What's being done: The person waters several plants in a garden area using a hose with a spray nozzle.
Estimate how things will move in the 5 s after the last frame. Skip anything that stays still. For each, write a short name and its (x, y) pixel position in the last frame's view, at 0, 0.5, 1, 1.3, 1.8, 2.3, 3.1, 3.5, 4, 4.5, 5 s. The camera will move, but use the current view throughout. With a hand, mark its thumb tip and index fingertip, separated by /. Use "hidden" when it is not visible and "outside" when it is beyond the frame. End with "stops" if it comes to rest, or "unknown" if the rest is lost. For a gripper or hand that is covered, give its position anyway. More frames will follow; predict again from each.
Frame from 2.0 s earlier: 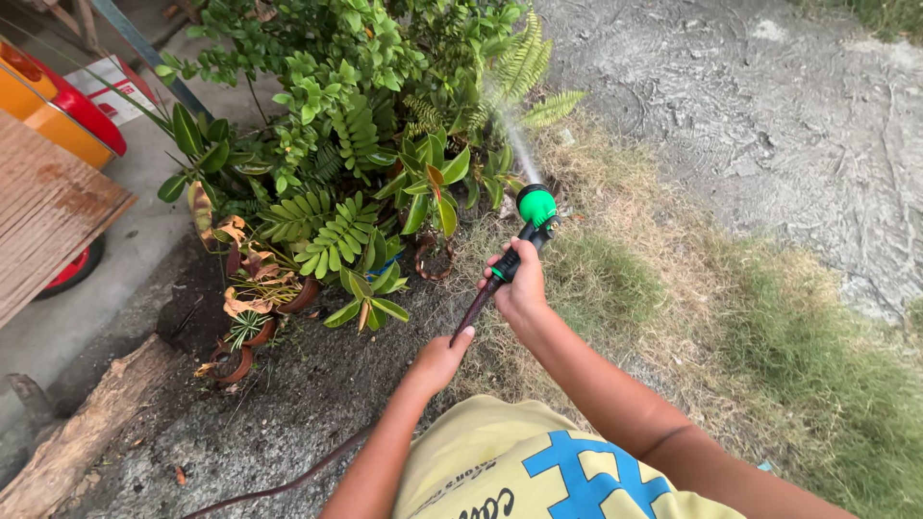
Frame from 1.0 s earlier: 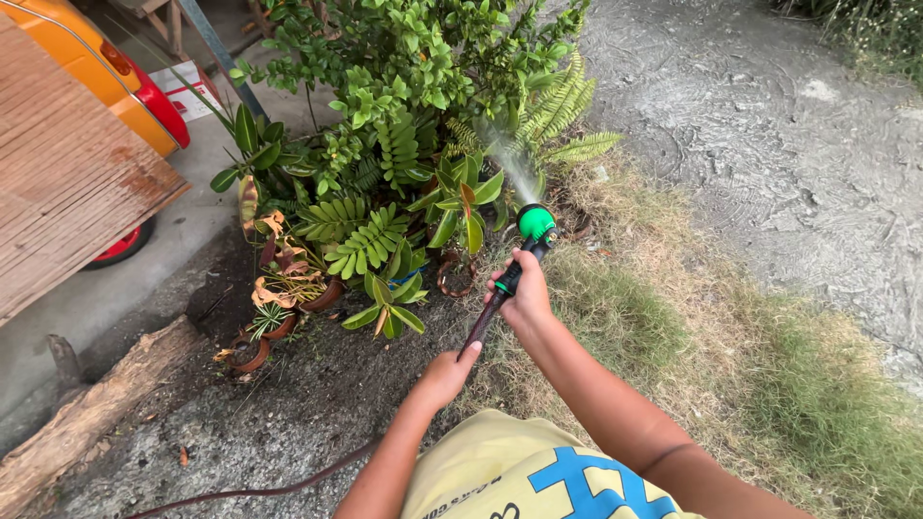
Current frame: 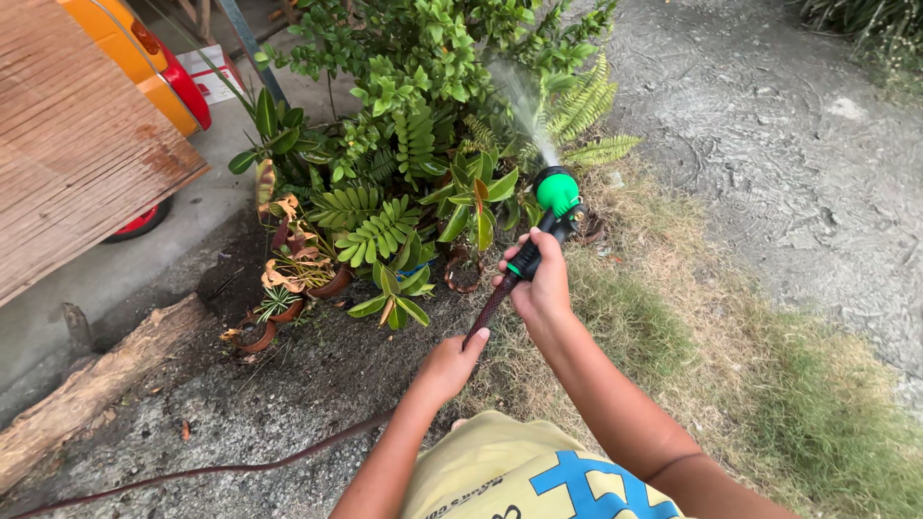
garden hose with green and black spray nozzle: (554, 212) (572, 198) (528, 226) (512, 238) (503, 239) (482, 212) (453, 207) (428, 253) (433, 264) (402, 277) (331, 309)
left hand: (485, 332)/(471, 363) (488, 324)/(472, 356) (471, 340)/(461, 371) (464, 347)/(454, 379) (454, 349)/(446, 382) (446, 341)/(441, 376) (431, 349)/(428, 383) (418, 371)/(419, 409) (414, 372)/(411, 415) (392, 384)/(391, 424) (347, 414)/(354, 459)
right hand: (536, 232)/(526, 240) (554, 217)/(539, 224) (512, 238)/(504, 251) (500, 248)/(492, 261) (490, 248)/(482, 262) (470, 229)/(462, 243) (442, 229)/(435, 242) (415, 266)/(415, 280) (422, 270)/(420, 281) (393, 281)/(392, 297) (327, 312)/(330, 331)

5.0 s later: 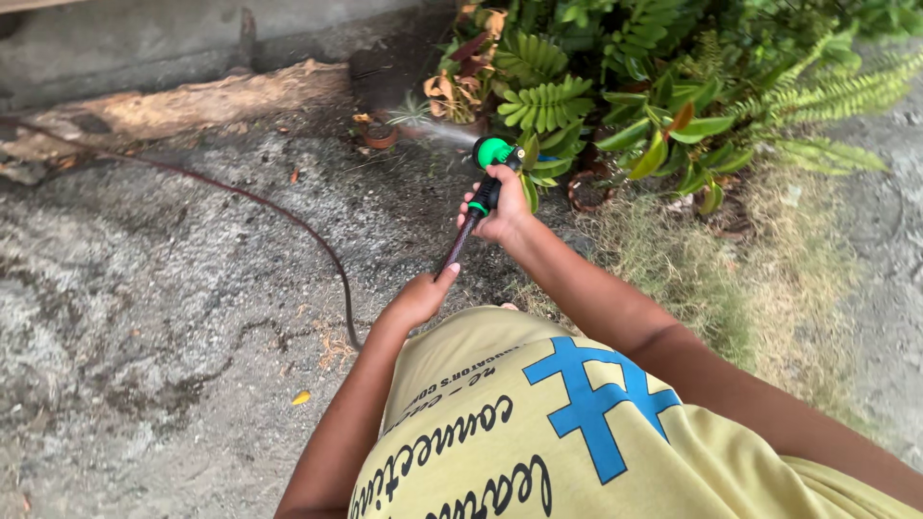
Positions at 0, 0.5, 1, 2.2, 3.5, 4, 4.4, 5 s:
garden hose with green and black spray nozzle: (495, 166) (476, 164) (559, 170) (743, 246) (22, 234) outside outside outside
left hand: (457, 266)/(439, 305) (445, 266)/(431, 304) (497, 261)/(471, 293) (609, 283)/(566, 295) (95, 397)/(119, 436) (71, 331)/(95, 366) (84, 272)/(116, 309) (62, 252)/(105, 286)
right hand: (490, 166)/(479, 185) (471, 164)/(462, 182) (555, 167)/(538, 182) (736, 242)/(708, 246) (37, 238)/(44, 269) outside outside outside

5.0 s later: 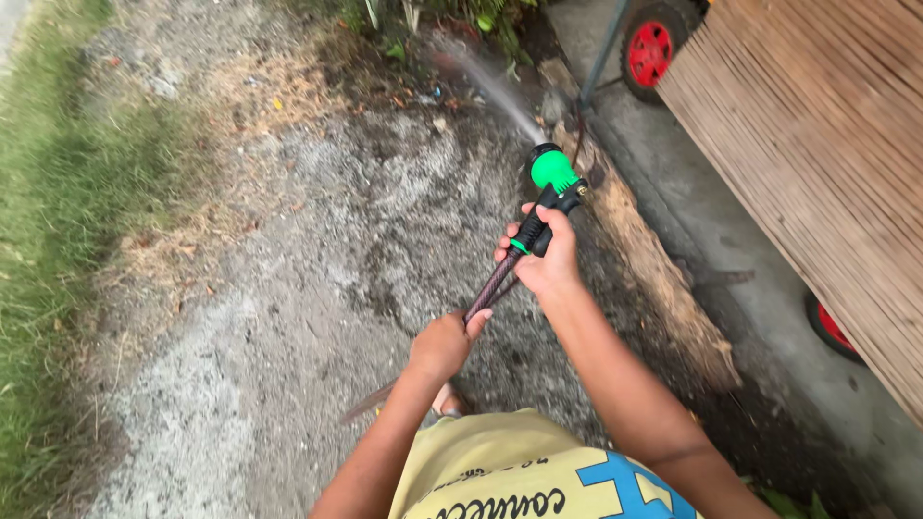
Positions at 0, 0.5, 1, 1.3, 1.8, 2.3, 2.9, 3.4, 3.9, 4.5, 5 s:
garden hose with green and black spray nozzle: (551, 192) (548, 127) (541, 97) (535, 74) (521, 26) outside outside outside outside outside outside
left hand: (489, 313)/(465, 329) (481, 238)/(460, 260) (476, 193)/(456, 214) (473, 157)/(452, 184) (472, 119)/(454, 150) (468, 81)/(452, 110) outside/(438, 24) (452, 27)/(433, 52) (454, 47)/(434, 73) (459, 46)/(439, 73) (473, 31)/(454, 57)
right hand: (542, 209)/(529, 209) (536, 141)/(525, 144) (528, 107)/(520, 114) (524, 81)/(516, 90) (511, 40)/(503, 46) outside/(500, 7) outside outside (502, 6)/(494, 15) (509, 4)/(501, 13) outside

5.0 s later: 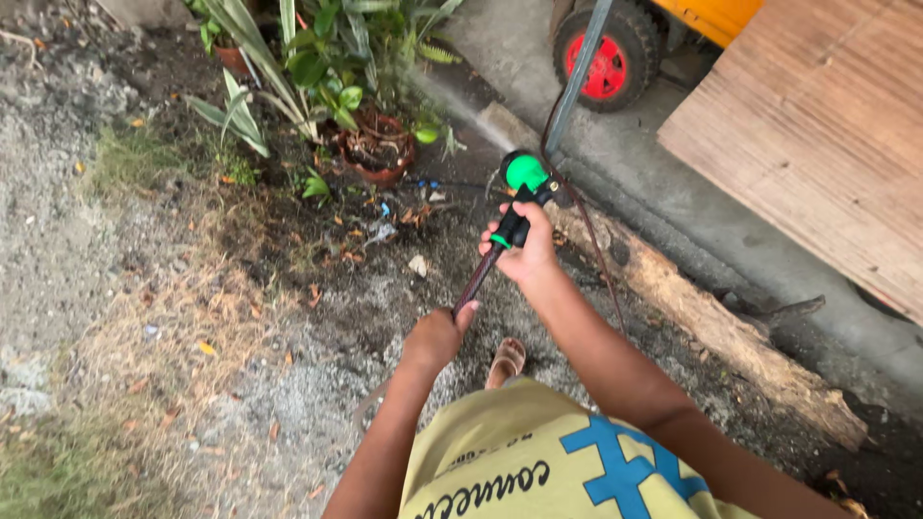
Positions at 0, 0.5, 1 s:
garden hose with green and black spray nozzle: (526, 190) (535, 126) (537, 104)
left hand: (474, 303)/(453, 326) (490, 244)/(470, 270) (512, 209)/(494, 242)
right hand: (517, 205)/(505, 209) (529, 144)/(516, 148) (533, 117)/(521, 126)

